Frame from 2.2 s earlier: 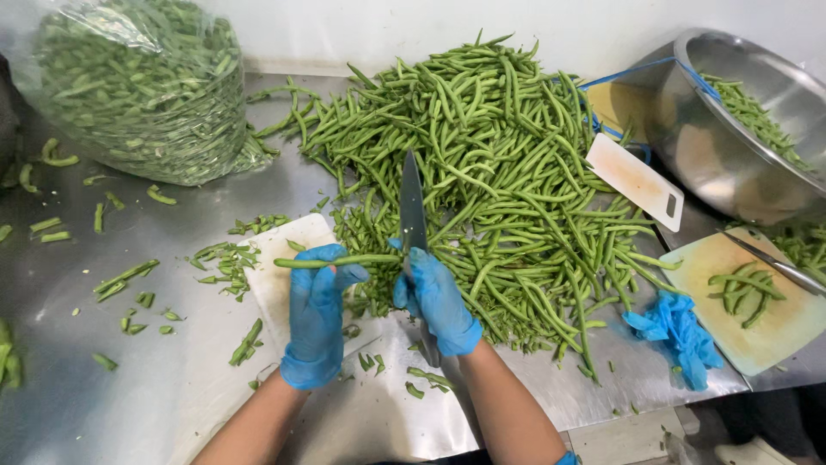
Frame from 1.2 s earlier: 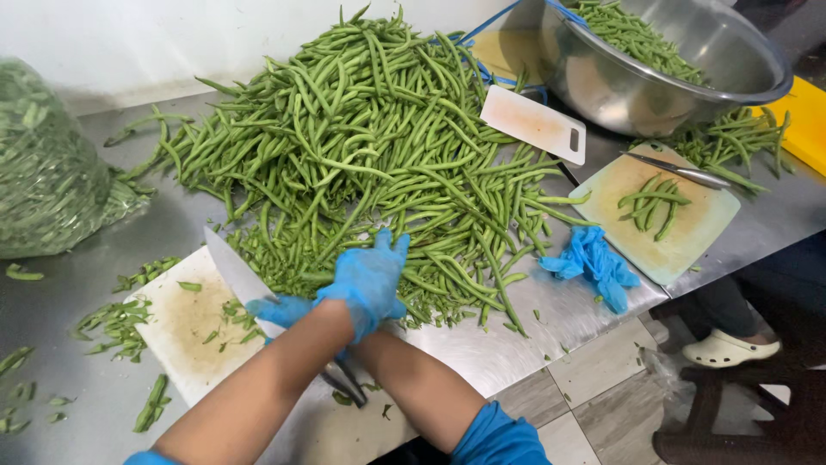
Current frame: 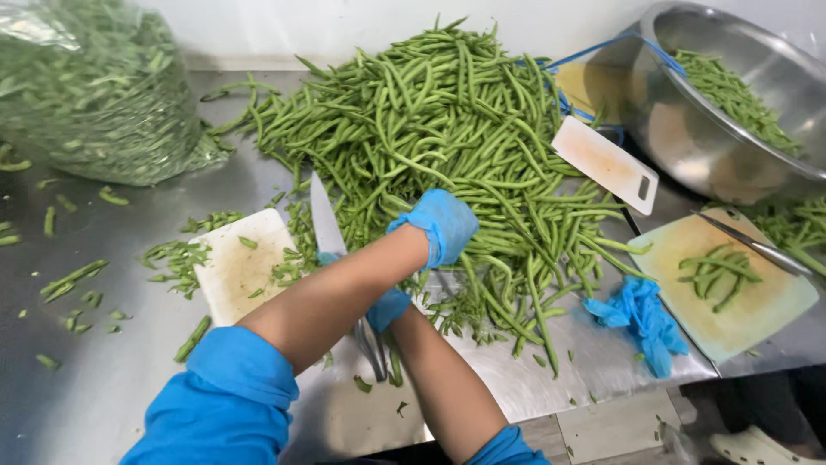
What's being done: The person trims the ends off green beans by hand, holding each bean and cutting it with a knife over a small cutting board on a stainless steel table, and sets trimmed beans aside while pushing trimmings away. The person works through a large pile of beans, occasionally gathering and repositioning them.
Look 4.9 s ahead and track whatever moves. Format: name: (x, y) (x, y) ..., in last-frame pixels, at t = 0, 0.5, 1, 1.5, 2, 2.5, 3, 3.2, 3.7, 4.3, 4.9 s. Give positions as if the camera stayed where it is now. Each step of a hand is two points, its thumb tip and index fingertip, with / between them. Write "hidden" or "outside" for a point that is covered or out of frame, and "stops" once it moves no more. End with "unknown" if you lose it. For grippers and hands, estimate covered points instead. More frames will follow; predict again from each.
large chef's knife: (338, 269) (375, 251) (355, 243) (320, 230) (341, 224) (340, 227) (315, 236) (310, 242) (362, 215) (339, 224) (332, 226)
handful of untrimmed green beans: (445, 239) (249, 274) (142, 311) (170, 301) (115, 294) stops
small bunch of green beans: hidden hidden hidden hidden (301, 260) (284, 243) (250, 235) (270, 242) (276, 260) (290, 260) (237, 238)
left hand: (451, 236)/(451, 233) (254, 274)/(258, 270) (197, 313)/(185, 255) (254, 269)/(261, 263) (296, 277)/(293, 266) (287, 262)/(289, 247) (255, 235)/(258, 230) (268, 240)/(278, 232) (270, 261)/(274, 261) (287, 267)/(291, 255) (223, 225)/(239, 215)
right hand: (332, 258)/(329, 259) (365, 232)/(358, 245) (343, 245)/(343, 257) (307, 238)/(307, 237) (336, 230)/(332, 233) (345, 222)/(325, 250) (312, 239)/(301, 268) (310, 250)/(302, 288) (355, 216)/(348, 210) (336, 228)/(330, 251) (330, 231)/(318, 240)

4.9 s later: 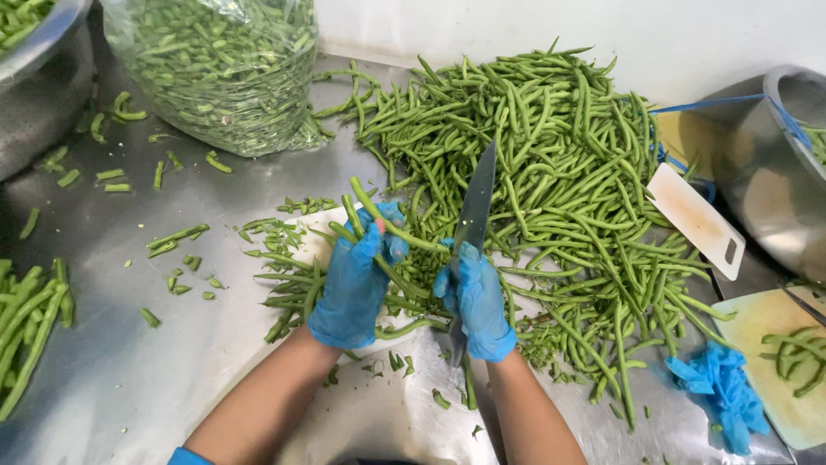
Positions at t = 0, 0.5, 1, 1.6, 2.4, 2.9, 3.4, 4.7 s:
large chef's knife: (467, 243) (476, 242) (471, 240) (452, 262) (526, 235) (450, 263) (498, 237) (439, 262)
small bunch of green beans: (385, 239) (399, 260) (348, 262) (405, 262) (355, 224) (394, 254) (380, 282) (352, 262)
left hand: (376, 224)/(390, 216) (399, 236)/(415, 235) (353, 256)/(347, 250) (428, 287)/(422, 274) (356, 217)/(363, 216) (393, 232)/(401, 225) (380, 283)/(383, 279) (357, 254)/(364, 243)
right hand: (469, 248)/(445, 252) (473, 248)/(450, 258) (466, 245)/(453, 245) (447, 272)/(438, 264) (534, 235)/(508, 217) (454, 267)/(436, 282) (499, 240)/(478, 251) (444, 261)/(415, 272)

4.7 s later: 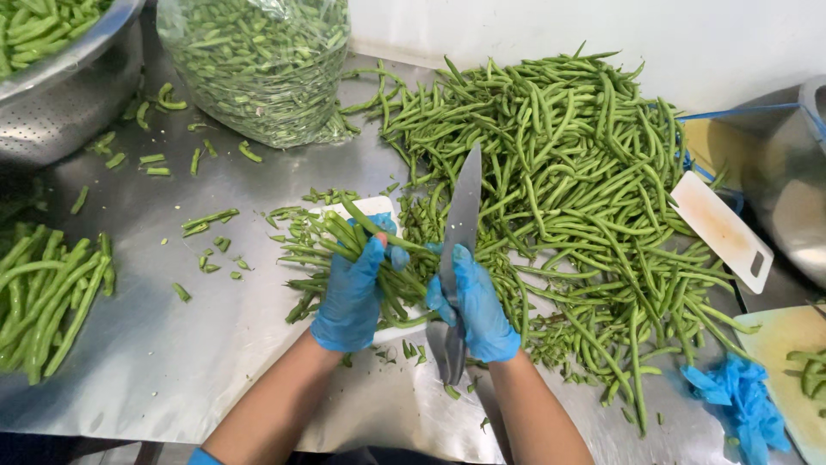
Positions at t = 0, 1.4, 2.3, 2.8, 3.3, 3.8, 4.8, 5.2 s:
large chef's knife: (457, 251) (481, 247) (469, 247) (495, 240) (475, 252) (452, 260) (510, 240) (499, 243)
small bunch of green beans: (374, 245) (413, 261) (419, 283) (372, 231) (379, 245) (404, 257) (329, 279) (41, 291)
left hand: (379, 238)/(386, 228) (419, 274)/(416, 257) (409, 283)/(417, 274) (390, 243)/(388, 232) (395, 243)/(392, 242) (418, 263)/(418, 252) (316, 306)/(319, 273) (65, 309)/(31, 257)
right hand: (461, 249)/(433, 260) (476, 254)/(473, 232) (463, 255)/(464, 257) (500, 230)/(474, 261) (473, 253)/(460, 233) (457, 263)/(433, 282) (519, 231)/(489, 249) (500, 234)/(483, 242)

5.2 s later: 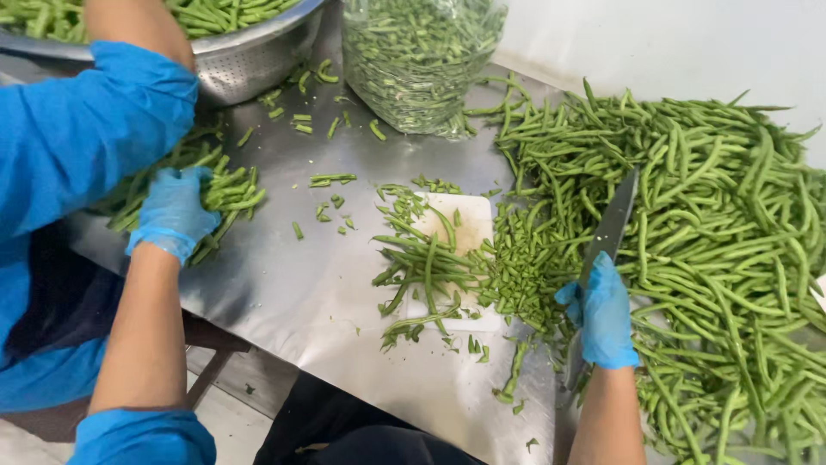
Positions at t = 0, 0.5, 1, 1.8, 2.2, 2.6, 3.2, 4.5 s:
large chef's knife: (599, 267) (583, 262) (562, 270) (656, 267) (615, 254) (569, 261) (630, 261) (553, 264)
small bunch of green beans: (213, 196) (250, 193) stops
small bunch of green beans: hidden hidden (503, 252) (504, 228) (519, 239) (504, 240) (449, 241) (515, 278)
left hand: (222, 215)/(213, 169) (434, 268)/(420, 255) (511, 261)/(508, 256) (490, 218)/(484, 217) (505, 237)/(497, 232) (497, 231)/(493, 226) (453, 240)/(457, 238) (519, 282)/(523, 268)
right hand: (604, 258)/(582, 263) (579, 258)/(575, 253) (560, 273)/(558, 253) (656, 262)/(626, 276) (618, 261)/(601, 250) (566, 261)/(542, 271) (624, 259)/(620, 245) (556, 265)/(531, 275)

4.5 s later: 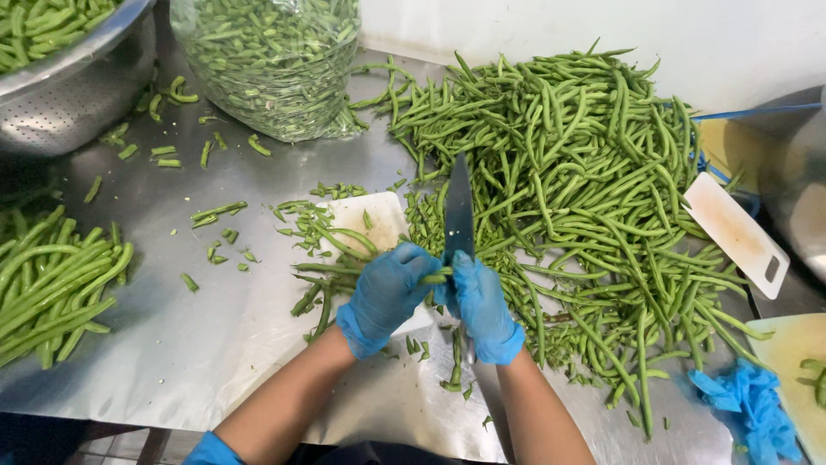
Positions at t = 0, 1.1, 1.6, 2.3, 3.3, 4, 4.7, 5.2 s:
large chef's knife: (460, 251) (483, 246) (460, 248) (512, 231) (458, 244) (488, 239) (459, 247) (514, 229)
small bunch of green beans: (426, 276) (416, 277) (430, 287) (383, 261) (435, 272) (393, 262) (411, 271) (349, 246)
left hand: (430, 279)/(431, 265) (425, 253)/(429, 245) (447, 287)/(454, 271) (385, 258)/(384, 255) (425, 277)/(433, 261) (396, 237)/(409, 228) (429, 263)/(434, 252) (349, 242)/(358, 225)
right hand: (462, 252)/(444, 266) (441, 272)/(453, 251) (444, 268)/(445, 277) (491, 239)/(508, 218) (462, 250)/(442, 266) (500, 239)/(473, 234) (467, 252)/(445, 271) (514, 232)/(499, 240)

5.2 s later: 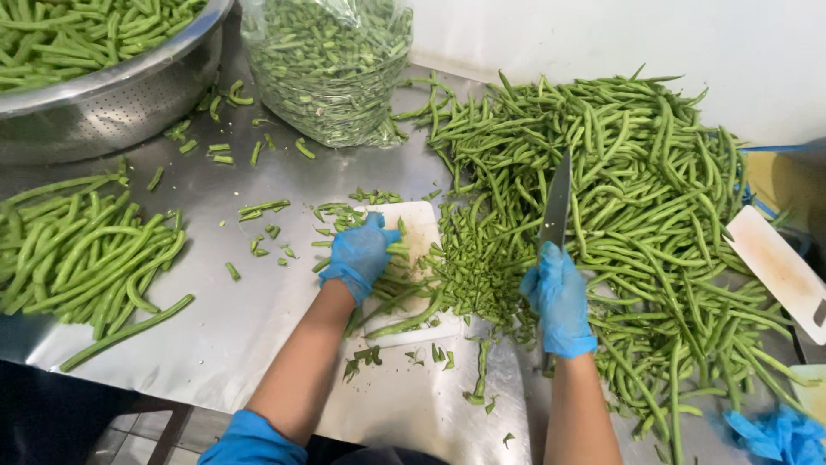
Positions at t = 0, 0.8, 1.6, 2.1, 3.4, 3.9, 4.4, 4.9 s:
large chef's knife: (551, 245) (501, 256) (565, 247) (483, 265) (497, 258) (498, 256) (584, 245) (494, 261)
small bunch of green beans: (385, 249) (452, 268) (421, 248) (443, 275) (452, 279) (457, 287) (413, 247) (441, 263)
left hand: (385, 246)/(395, 230) (443, 278)/(467, 255) (436, 244)/(434, 234) (459, 261)/(462, 245) (469, 286)/(469, 269) (454, 286)/(464, 276) (424, 232)/(422, 231) (452, 254)/(457, 246)
right hand: (551, 248)/(534, 256) (507, 262)/(487, 286) (563, 243)/(528, 259) (490, 272)/(471, 291) (497, 268)/(481, 259) (500, 261)/(478, 282) (588, 244)/(560, 251) (497, 267)/(470, 284)

